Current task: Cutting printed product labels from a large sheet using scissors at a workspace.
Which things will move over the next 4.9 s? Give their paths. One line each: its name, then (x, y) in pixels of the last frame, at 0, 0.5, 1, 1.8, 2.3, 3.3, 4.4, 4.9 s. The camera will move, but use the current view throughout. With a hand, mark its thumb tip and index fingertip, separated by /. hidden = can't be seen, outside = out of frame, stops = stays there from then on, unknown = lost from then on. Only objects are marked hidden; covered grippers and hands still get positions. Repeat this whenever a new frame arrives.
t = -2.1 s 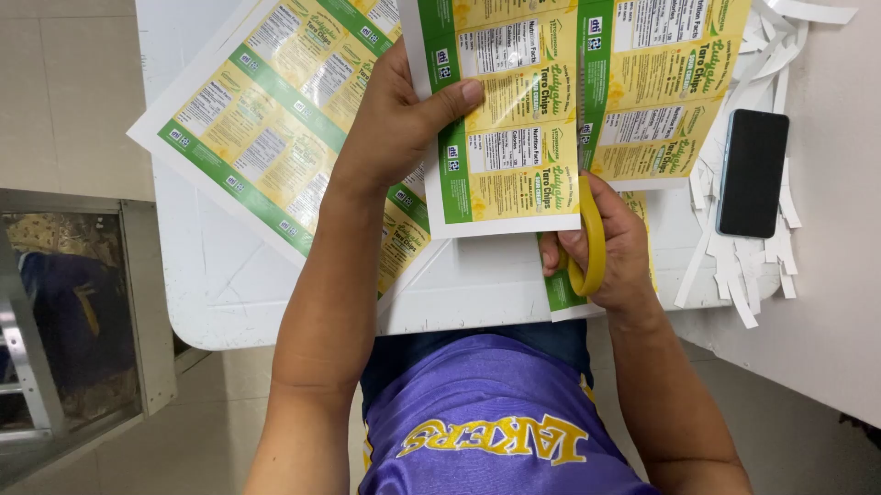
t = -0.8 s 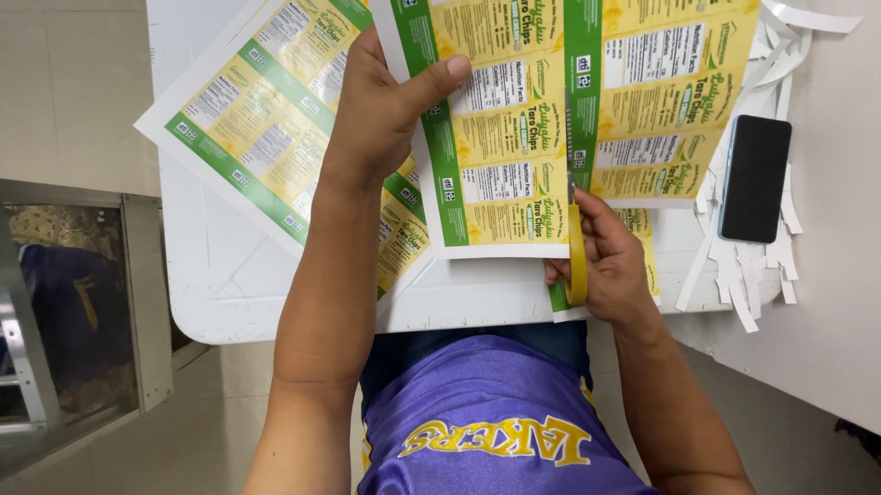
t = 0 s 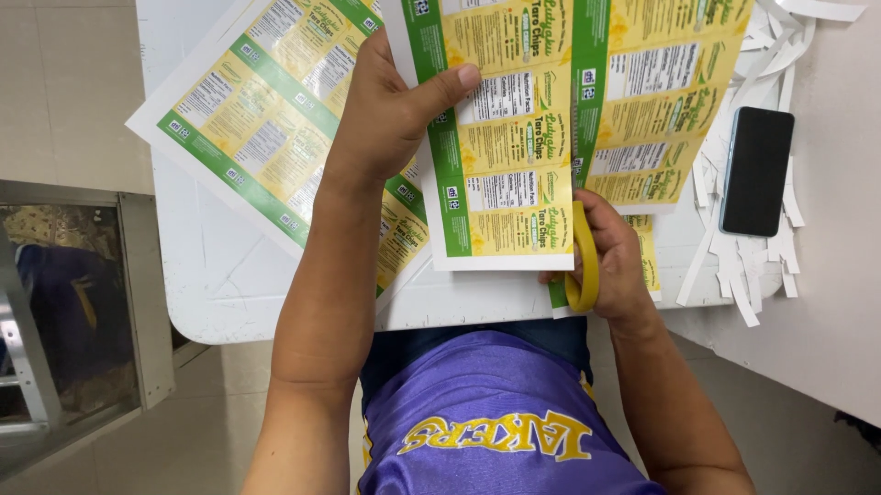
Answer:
yellow-handled scissors: (578, 209) (584, 195) (584, 199) (584, 198) (587, 201) (595, 188) (595, 192) (586, 206)
yellow-green label strip with wide white margin: (489, 103) (502, 112) (500, 113) (502, 114) (503, 110) (515, 123) (513, 130) (506, 150)
yellow-green label strip: (651, 85) (658, 89) (656, 93) (655, 91) (660, 87) (669, 97) (666, 94) (662, 103)
left hand: (480, 76)/(480, 49) (492, 83)/(487, 57) (490, 83)/(486, 57) (492, 85)/(490, 56) (497, 86)/(496, 60) (508, 98)/(509, 65) (486, 108)/(500, 71) (493, 88)/(495, 60)
right hand: (551, 256)/(556, 194) (568, 233)/(561, 181) (560, 229)/(560, 183) (552, 241)/(560, 181) (546, 237)/(560, 186) (554, 221)/(566, 171) (558, 228)/(568, 176) (559, 236)/(559, 194)

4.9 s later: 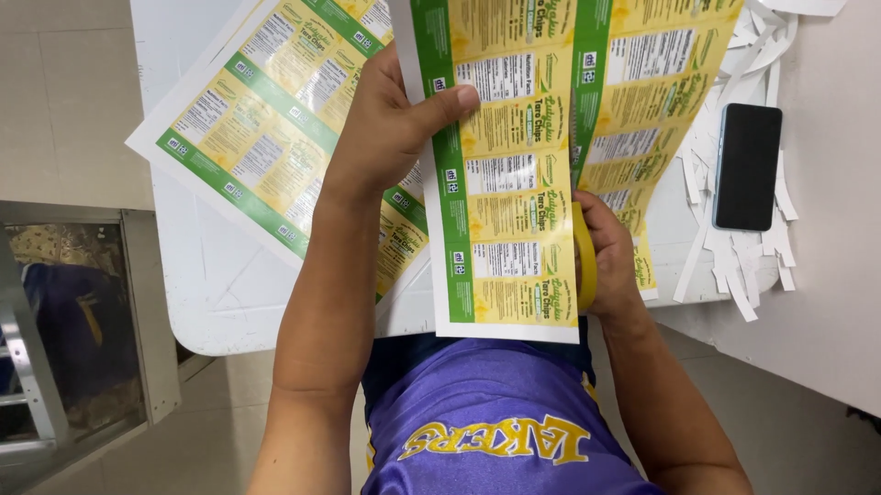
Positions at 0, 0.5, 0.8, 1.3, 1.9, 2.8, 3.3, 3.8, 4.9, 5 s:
yellow-handled scissors: (578, 206) (581, 197) (581, 199) (580, 199) (580, 198) (586, 183) (586, 183) (589, 178) (593, 169) (592, 169)
yellow-green label strip with wide white margin: (494, 154) (499, 156) (500, 157) (499, 157) (500, 157) (507, 165) (508, 165) (510, 177) stops
left hand: (478, 95)/(479, 67) (479, 97)/(483, 67) (480, 99)/(481, 65) (479, 100)/(479, 66) (481, 99)/(482, 66) (491, 108)/(496, 77) (492, 110)/(496, 79) (498, 119)/(501, 84) stops
right hand: (552, 237)/(551, 196) (545, 234)/(553, 184) (546, 232)/(555, 183) (543, 237)/(553, 183) (539, 238)/(553, 185) (550, 215)/(559, 170) (549, 217)/(557, 169) (577, 211)/(560, 174) (552, 199)/(563, 152) (555, 195)/(562, 153)

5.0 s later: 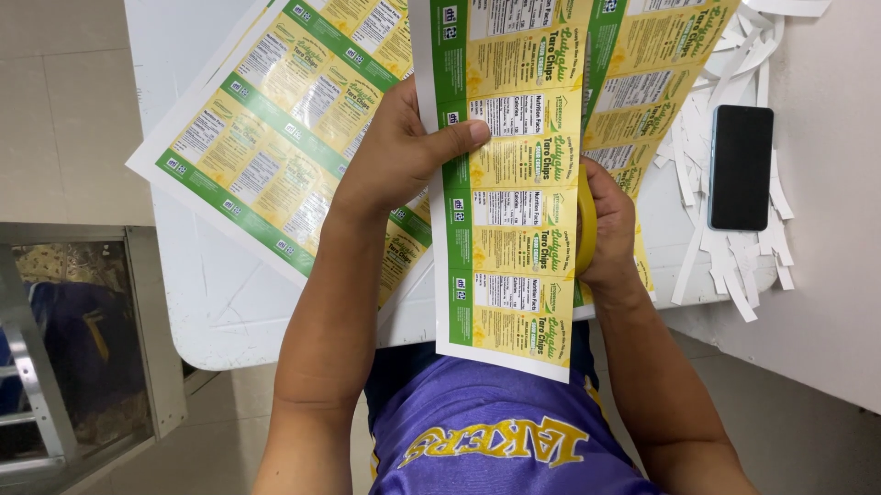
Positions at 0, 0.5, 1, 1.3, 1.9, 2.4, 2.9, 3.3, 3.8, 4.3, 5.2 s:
yellow-handled scissors: (584, 176) (581, 180) (577, 182) (581, 174) (583, 161) (583, 157) (582, 158) (586, 154) stops
yellow-green label strip with wide white margin: (505, 188) (504, 193) (500, 202) (503, 204) (504, 205) (503, 205) (503, 205) (504, 208) stops
yellow-green label strip: (636, 110) (632, 111) (631, 124) (635, 123) (630, 119) (626, 117) (618, 118) (628, 123) (623, 124) stops
left hand: (489, 132)/(491, 101) (480, 103)/(489, 73) (485, 98)/(472, 60) (485, 100)/(471, 62) (488, 103)/(476, 64) (488, 103)/(476, 61) (489, 104)/(476, 62) (492, 107)/(481, 62) (492, 107)/(482, 64) (495, 108)/(484, 67) (497, 111)/(486, 70)
right hand: (547, 202)/(554, 161) (550, 205)/(552, 172) (540, 215)/(546, 175) (545, 203)/(550, 163) (560, 179)/(553, 152) (553, 183)/(552, 152) (552, 185)/(553, 150) (573, 187)/(550, 150) (563, 178)/(552, 152) (580, 188)/(551, 163) (561, 168)/(554, 146)

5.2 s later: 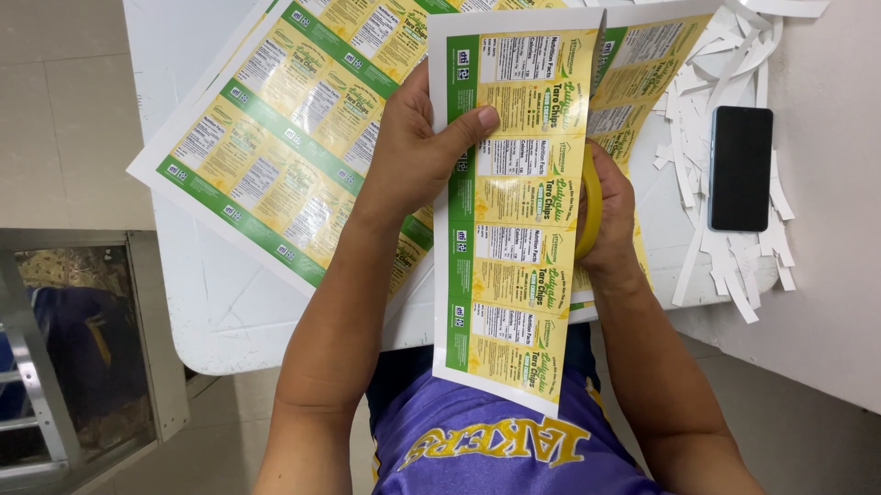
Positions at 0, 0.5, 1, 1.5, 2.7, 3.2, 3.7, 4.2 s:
yellow-handled scissors: (588, 151) (583, 151) (567, 138) (686, 206) (790, 217) (730, 236) stops
yellow-green label strip with wide white margin: (508, 216) (504, 211) (450, 177) (439, 153) (609, 149) (584, 170) (571, 174) (569, 185)
yellow-green label strip: (617, 127) (611, 126) (799, 198) stops
left hand: (495, 115)/(485, 75) (493, 113)/(482, 72) (440, 103)/(427, 72) (360, 60)/(343, 47) (488, 53)/(465, 51) (521, 82)/(496, 49) (539, 91)/(530, 69) (574, 116)/(524, 33)
right hand: (561, 172)/(553, 149) (556, 170)/(552, 142) (570, 159)/(544, 145) (711, 248)/(655, 202) (719, 237)/(757, 210) (682, 258)/(710, 235) stops

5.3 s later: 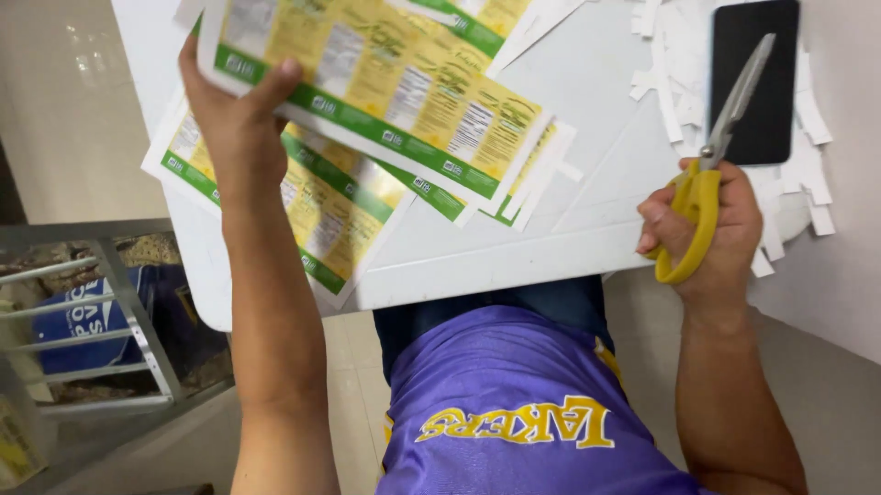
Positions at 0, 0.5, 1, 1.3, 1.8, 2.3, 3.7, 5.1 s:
yellow-handled scissors: (706, 168) (582, 124) (529, 78) (567, 104) (527, 146) (581, 131) (463, 261) (458, 217)
yellow-green label strip with wide white margin: (372, 89) (312, 171) (271, 185) (257, 181) (306, 179) (403, 198) (231, 123) (276, 162)
yellow-green label strip: (447, 186) (412, 182) (409, 197) (438, 184) (438, 184) (438, 184) hidden hidden
yellow-green label strip: (530, 172) (462, 150) (462, 150) (462, 150) (462, 150) (462, 150) hidden hidden
left hand: (296, 66)/(211, 25) (235, 162)/(181, 145) (182, 192)/(180, 186) (157, 197)/(140, 180) (197, 205)/(173, 177) (269, 274)/(268, 225) (286, 151)/(319, 216) (426, 174)/(439, 163)
right hand: (648, 201)/(679, 172) (547, 177)/(576, 121) (527, 116)/(547, 67) (539, 147)/(560, 102) (479, 195)/(515, 157) (544, 194)/(558, 112) (462, 316)/(443, 238) (454, 269)/(450, 251)

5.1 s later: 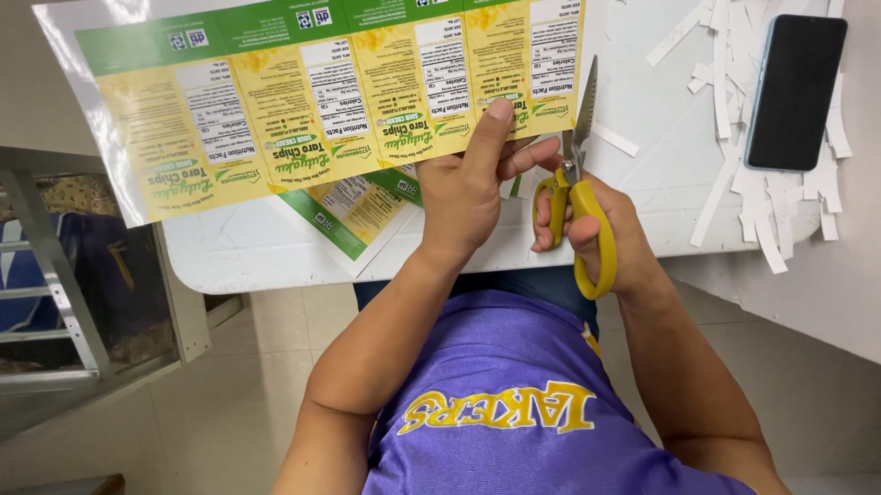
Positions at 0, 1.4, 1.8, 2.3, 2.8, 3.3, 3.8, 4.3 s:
yellow-handled scissors: (571, 179) (571, 179) (571, 179) (582, 171) (633, 155) (639, 131) stops
yellow-green label strip with wide white margin: (330, 96) (335, 98) (333, 98) (354, 68) (419, 49) (405, 42) stops
left hand: (504, 135)/(510, 127) (509, 121)/(527, 120) (511, 120)/(527, 121) (491, 128)/(489, 114) (452, 100)/(446, 80) (442, 94)/(430, 69) stops
right hand: (586, 231)/(533, 219) (565, 224)/(539, 218) (562, 224)/(543, 215) (572, 223)/(547, 171) (636, 193)/(573, 175) (639, 173)/(586, 177) (629, 175)/(592, 183) (616, 178)/(593, 170)

